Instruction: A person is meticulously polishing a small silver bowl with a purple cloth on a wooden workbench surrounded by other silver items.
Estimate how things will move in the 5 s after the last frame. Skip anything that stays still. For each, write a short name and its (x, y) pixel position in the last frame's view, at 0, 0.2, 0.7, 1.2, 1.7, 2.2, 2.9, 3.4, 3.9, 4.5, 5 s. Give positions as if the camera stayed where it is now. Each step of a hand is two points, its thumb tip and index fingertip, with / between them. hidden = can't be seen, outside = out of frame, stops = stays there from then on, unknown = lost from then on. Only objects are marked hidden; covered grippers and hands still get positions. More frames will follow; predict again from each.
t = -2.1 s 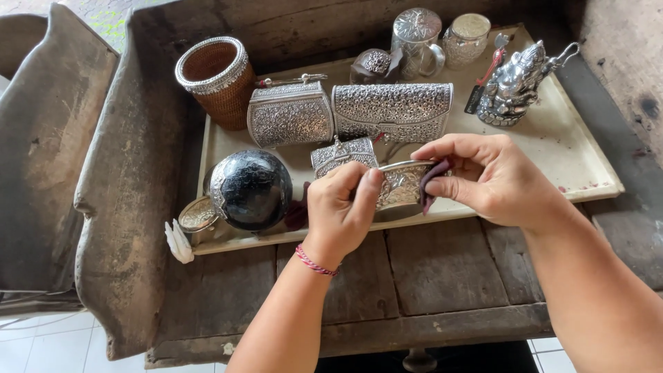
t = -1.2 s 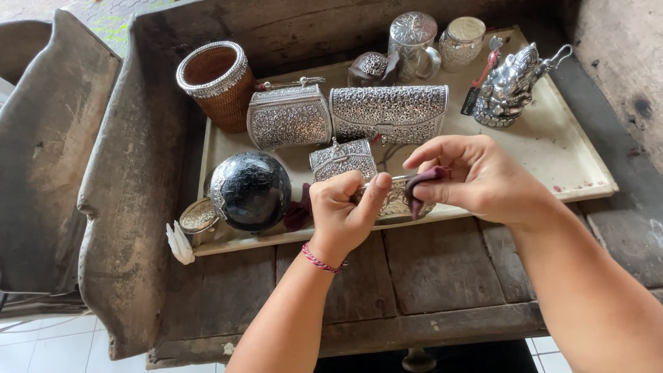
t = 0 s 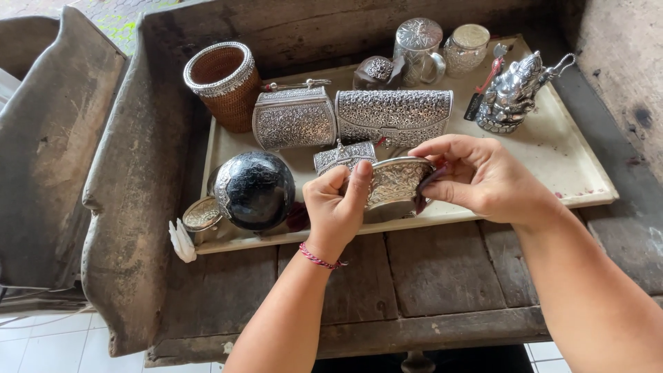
small embossed silver bowl: (395, 183) (395, 182) (395, 182) (397, 184) (398, 192) (399, 194) (402, 200) (387, 185) (395, 185) (389, 168) (393, 170)
purple polishing cloth: (427, 186) (422, 179) (422, 174) (431, 175) (435, 181) (440, 179) (422, 187) (424, 172) (422, 176) (402, 170) (395, 172)
left hand: (365, 163)/(353, 203) (361, 162)/(351, 201) (366, 164)/(355, 202) (367, 168)/(340, 205) (374, 173)/(351, 211) (378, 175)/(355, 211) (384, 185)/(372, 210) (338, 162)/(342, 203) (353, 165)/(354, 206) (344, 157)/(344, 196) (351, 159)/(352, 199)
right hand: (422, 196)/(414, 153) (416, 192)/(411, 146) (421, 188)/(416, 147) (428, 188)/(417, 140) (432, 185)/(419, 151) (433, 182)/(420, 148) (415, 199)/(412, 158) (418, 188)/(415, 140) (419, 197)/(410, 144) (393, 177)/(419, 114) (386, 183)/(428, 107)

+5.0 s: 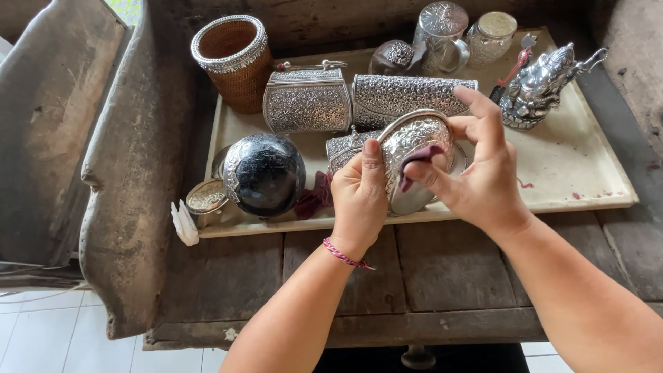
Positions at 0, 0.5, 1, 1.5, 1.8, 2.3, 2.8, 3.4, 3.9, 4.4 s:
small embossed silver bowl: (414, 160) (395, 156) (397, 158) (414, 181) (422, 182) (419, 183) (420, 209) (421, 207) (420, 211) (414, 204)
purple polishing cloth: (417, 162) (414, 184) (425, 172) (460, 174) (447, 177) (461, 178) (445, 195) (444, 189) (436, 189) (437, 192)
left hand: (371, 146)/(368, 187) (343, 139)/(346, 182) (342, 144)/(345, 185) (375, 152)/(371, 193) (382, 156)/(379, 197) (388, 159)/(388, 177) (412, 185)/(380, 213) (409, 183)/(377, 211) (410, 187)/(375, 213) (397, 177)/(368, 206)
right hand: (407, 173)/(458, 94) (408, 194)/(429, 105) (421, 183)/(436, 122) (454, 187)/(446, 154) (429, 192)/(433, 175) (456, 181)/(443, 172) (435, 206)/(439, 213) (435, 204)/(433, 205) (433, 199)/(443, 197) (427, 205)/(432, 166)

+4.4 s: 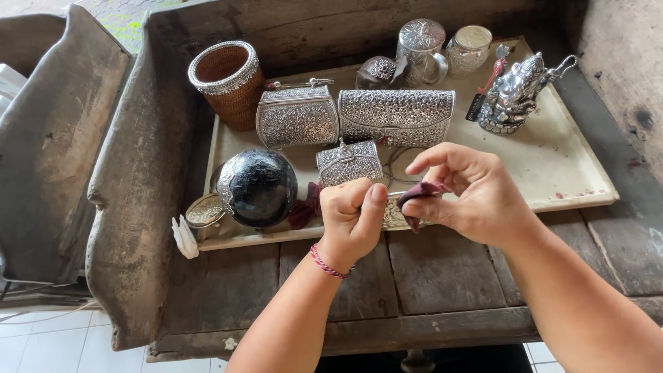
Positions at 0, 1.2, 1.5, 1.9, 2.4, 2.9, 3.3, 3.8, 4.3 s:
small embossed silver bowl: (396, 210) (390, 204) (390, 204) (381, 193) (381, 193) (383, 189) (393, 193) (405, 206) (411, 208)
purple polishing cloth: (417, 198) (422, 200) (422, 197) (425, 188) (425, 189) (423, 188) (410, 197) (426, 197) (433, 199)
left hand: (378, 186)/(354, 214) (367, 174)/(354, 214) (364, 174)/(355, 214) (337, 164)/(338, 199) (334, 163)/(340, 200) (340, 161)/(344, 200) (362, 166)/(359, 209) (390, 181)/(376, 220) (395, 190)/(377, 221)
right hand: (409, 211)/(412, 174) (415, 215)/(406, 179) (413, 202)/(413, 172) (417, 191)/(414, 163) (416, 204)/(411, 159) (412, 204)/(404, 159) (397, 217)/(397, 149) (416, 211)/(408, 144) (429, 210)/(418, 141)

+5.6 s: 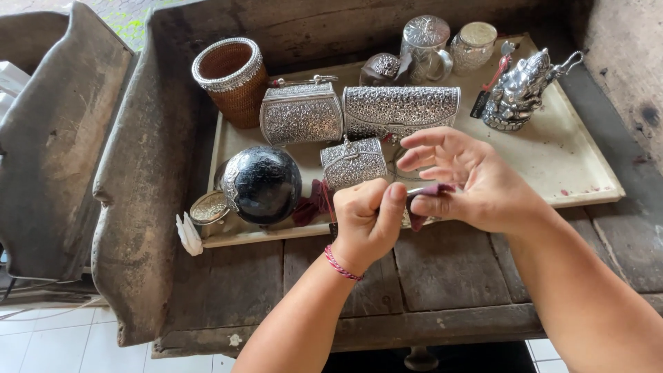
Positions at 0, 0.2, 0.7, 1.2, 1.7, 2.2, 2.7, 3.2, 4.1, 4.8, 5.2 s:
small embossed silver bowl: (409, 208) (407, 200) (396, 195) (403, 197) (405, 204) (403, 200) (405, 205) (403, 199) (395, 186) (396, 195) (398, 206)
purple polishing cloth: (425, 199) (446, 188) (438, 185) (439, 182) (433, 194) (429, 196) (436, 195) (439, 189) (414, 183) (436, 185) (414, 197)
left hand: (397, 187)/(374, 217) (379, 178)/(361, 213) (358, 169)/(355, 208) (376, 175)/(382, 200) (381, 173)/(364, 209) (372, 167)/(363, 211) (380, 174)/(371, 214) (369, 170)/(356, 208) (347, 156)/(347, 197) (359, 163)/(351, 205) (381, 173)/(370, 214)
right hand: (418, 207)/(404, 147) (442, 197)/(427, 143) (428, 205)/(423, 184) (429, 192)/(425, 190) (427, 212)/(428, 194) (421, 214)/(421, 184) (426, 208)/(426, 174) (433, 208)/(427, 170) (400, 203)/(405, 178) (425, 202)/(418, 193) (403, 209)/(403, 189)

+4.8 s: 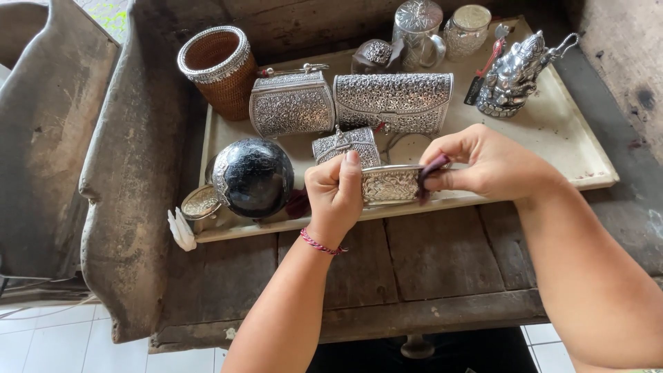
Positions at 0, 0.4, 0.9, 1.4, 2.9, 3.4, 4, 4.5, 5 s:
small embossed silver bowl: (390, 184) (391, 196) (402, 193) (399, 191) (393, 181) (399, 178) (399, 181) (395, 182) (403, 189)
purple polishing cloth: (430, 173) (408, 186) (412, 185) (408, 188) (413, 164) (403, 173) (409, 168) (430, 163) (414, 173)
left hand: (351, 153)/(345, 195) (374, 162)/(364, 204) (382, 169)/(374, 203) (377, 167)/(363, 201) (359, 156)/(350, 193) (364, 155)/(362, 197) (384, 164)/(386, 200) (369, 159)/(357, 196) (390, 165)/(365, 201)
right hand: (419, 191)/(412, 182) (397, 198)/(397, 178) (397, 203)/(395, 160) (403, 204)/(395, 156) (401, 182)/(404, 161) (392, 191)/(409, 165) (394, 188)/(405, 177) (422, 174)/(418, 164) (399, 191)/(402, 175)

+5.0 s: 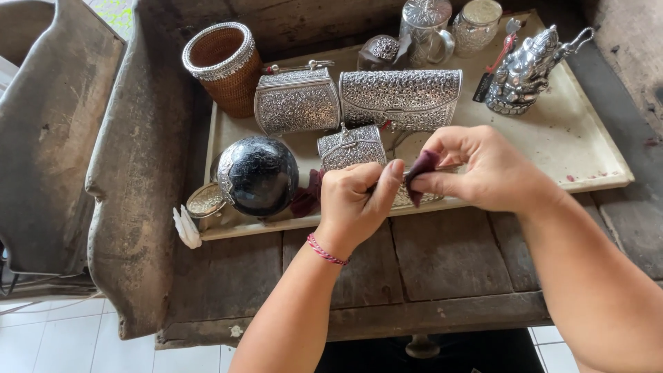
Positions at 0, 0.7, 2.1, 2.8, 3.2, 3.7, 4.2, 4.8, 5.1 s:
small embossed silver bowl: (408, 189) (410, 184) (407, 183) (408, 189) (410, 191) (414, 193) (407, 187) (397, 176) (405, 169)
purple polishing cloth: (420, 172) (443, 167) (433, 171) (444, 173) (442, 176) (444, 181) (444, 173) (443, 162) (445, 148)
left hand: (395, 164)/(370, 201) (388, 159)/(360, 196) (386, 157)/(362, 196) (382, 161)/(369, 201) (387, 164)/(368, 199) (397, 170)/(373, 206) (379, 157)/(364, 198) (357, 146)/(352, 191) (372, 150)/(376, 164)
right hand: (404, 191)/(408, 174) (439, 183)/(427, 140) (424, 195)/(418, 172) (428, 190)/(426, 158) (436, 194)/(434, 170) (436, 199)/(433, 169) (434, 193)/(427, 158) (431, 174)/(427, 161) (432, 155)/(426, 149)

